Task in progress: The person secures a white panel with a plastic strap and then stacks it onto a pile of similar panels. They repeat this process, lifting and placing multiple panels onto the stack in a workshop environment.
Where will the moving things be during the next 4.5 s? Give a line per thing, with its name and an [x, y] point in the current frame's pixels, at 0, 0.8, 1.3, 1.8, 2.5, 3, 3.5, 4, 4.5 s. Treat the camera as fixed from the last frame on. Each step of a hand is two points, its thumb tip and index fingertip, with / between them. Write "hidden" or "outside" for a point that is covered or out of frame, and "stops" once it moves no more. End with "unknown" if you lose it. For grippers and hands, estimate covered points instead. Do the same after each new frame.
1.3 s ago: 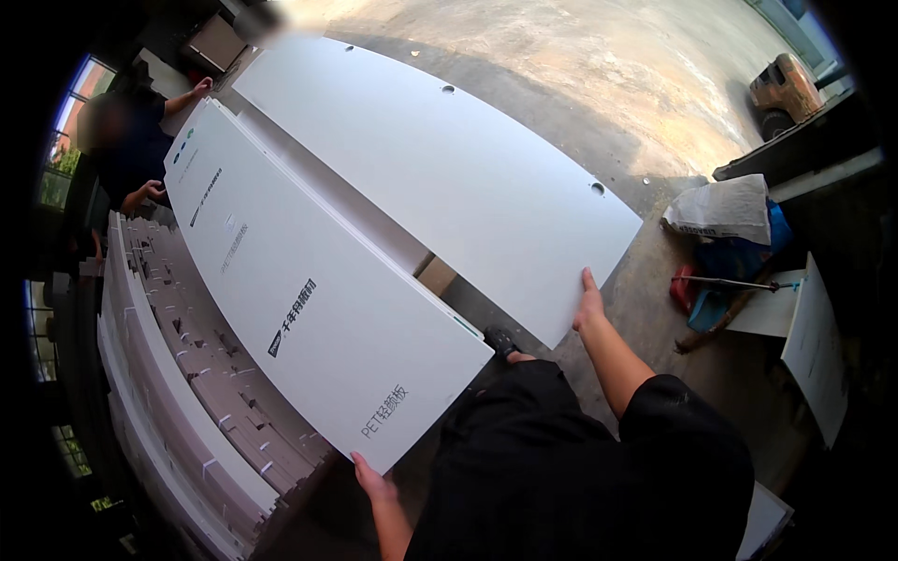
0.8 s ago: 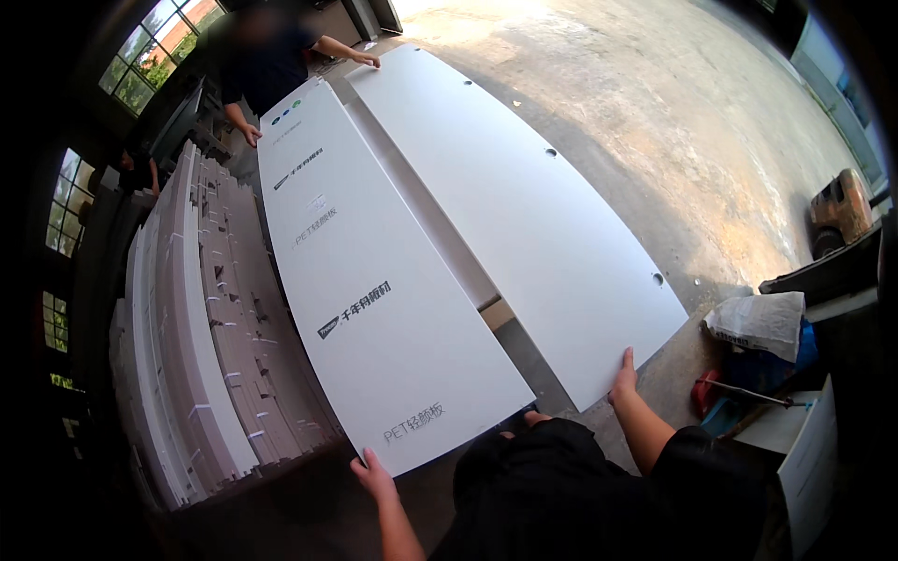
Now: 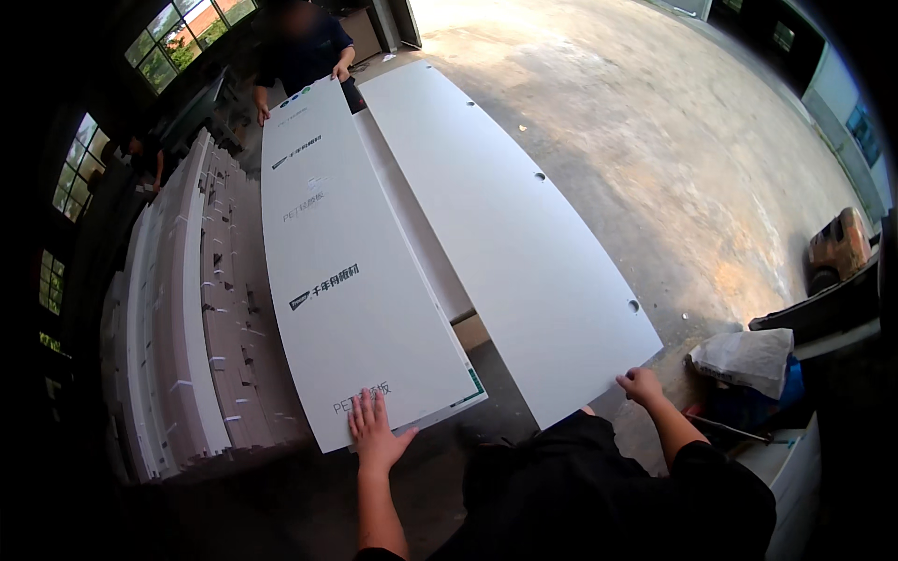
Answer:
white panel with printed logos: [321, 241] [356, 215] [371, 202] [356, 212] [336, 225] [325, 228] [331, 224] [332, 228] [340, 228]
plain white panel with hinge holes: [494, 224] [494, 206] stops
left hand: [413, 427]/[379, 395] [419, 405]/[433, 403] [451, 398]/[468, 393] [454, 401]/[468, 396] [461, 392]/[481, 390] [453, 388]/[476, 386] [443, 389]/[467, 394] [443, 387]/[468, 393] [524, 396]/[536, 397]
right hand: [620, 380]/[628, 384] [519, 375]/[510, 367] [465, 361]/[472, 359] [466, 368]/[478, 360] [461, 360]/[480, 338] [454, 355]/[460, 326] [443, 355]/[449, 343] [476, 353]/[476, 343] [638, 325]/[636, 336]

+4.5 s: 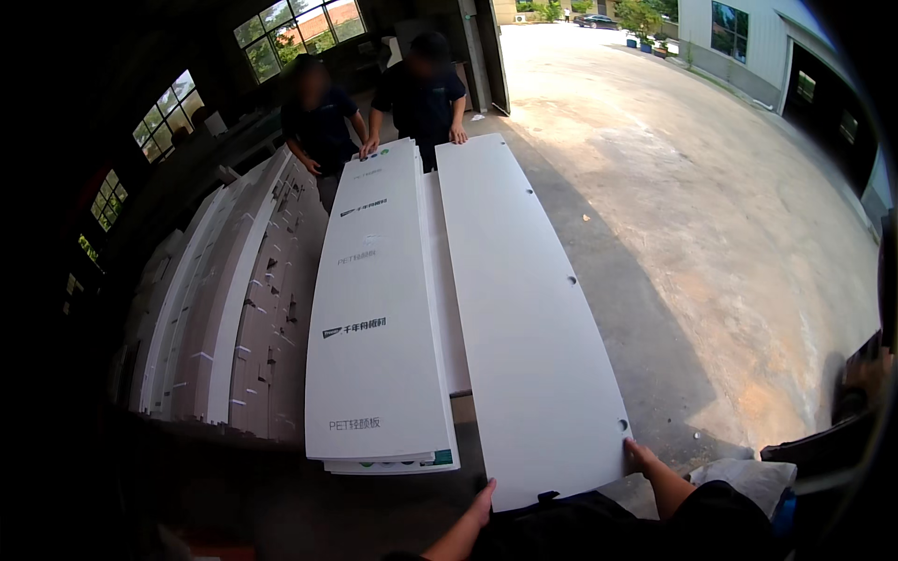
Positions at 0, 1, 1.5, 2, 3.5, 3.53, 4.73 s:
left hand: [494, 478]/[508, 482] [493, 470]/[482, 482] [492, 470]/[479, 481] [488, 472]/[479, 479] [490, 469]/[484, 478] [490, 469]/[484, 478] [509, 458]/[505, 468]
right hand: [626, 440]/[624, 449] [610, 434]/[612, 446] [606, 434]/[606, 443] [608, 432]/[601, 441] [612, 431]/[606, 444] [612, 430]/[607, 444] [637, 411]/[624, 418]

